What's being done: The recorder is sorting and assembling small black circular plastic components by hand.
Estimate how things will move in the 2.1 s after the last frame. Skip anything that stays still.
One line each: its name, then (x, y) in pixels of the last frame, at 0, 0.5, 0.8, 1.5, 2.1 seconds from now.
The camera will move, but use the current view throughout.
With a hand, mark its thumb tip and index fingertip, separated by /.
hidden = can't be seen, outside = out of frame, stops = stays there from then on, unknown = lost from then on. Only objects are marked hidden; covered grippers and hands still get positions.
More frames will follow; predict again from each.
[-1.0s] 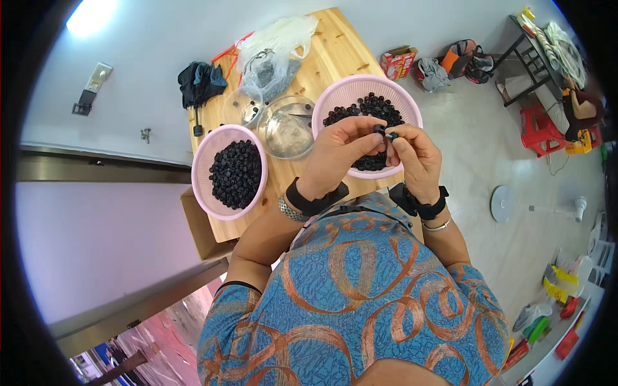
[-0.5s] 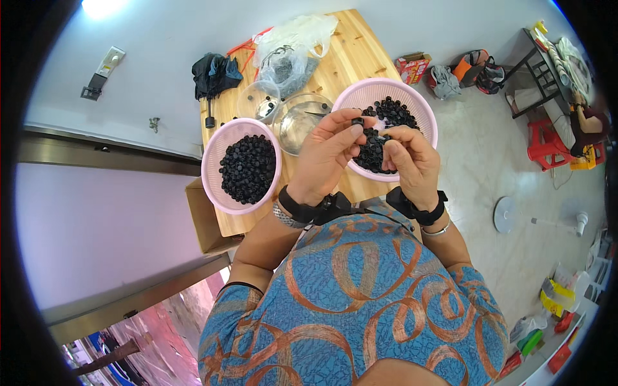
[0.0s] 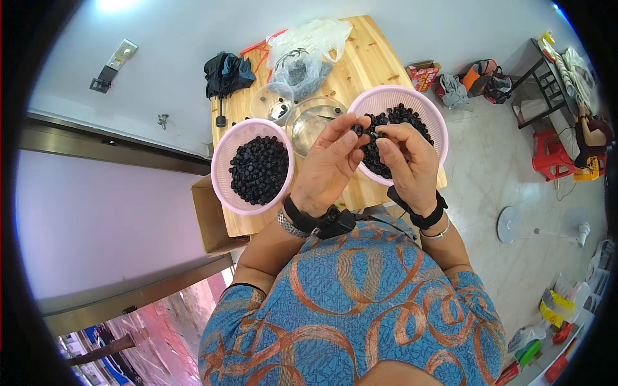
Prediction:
small black round plastic cap: (357, 129) (343, 142) (344, 143) (351, 144) (353, 143)
small black plastic insert: (380, 135) (358, 146) (353, 148) hidden hidden
left hand: (346, 136)/(353, 118) (331, 148)/(338, 126) (331, 150)/(336, 132) (337, 152)/(345, 133) (337, 148)/(346, 130)
right hand: (381, 143)/(381, 131) (358, 155)/(364, 140) (353, 155)/(359, 142) (357, 158)/(365, 143) (363, 156)/(369, 142)

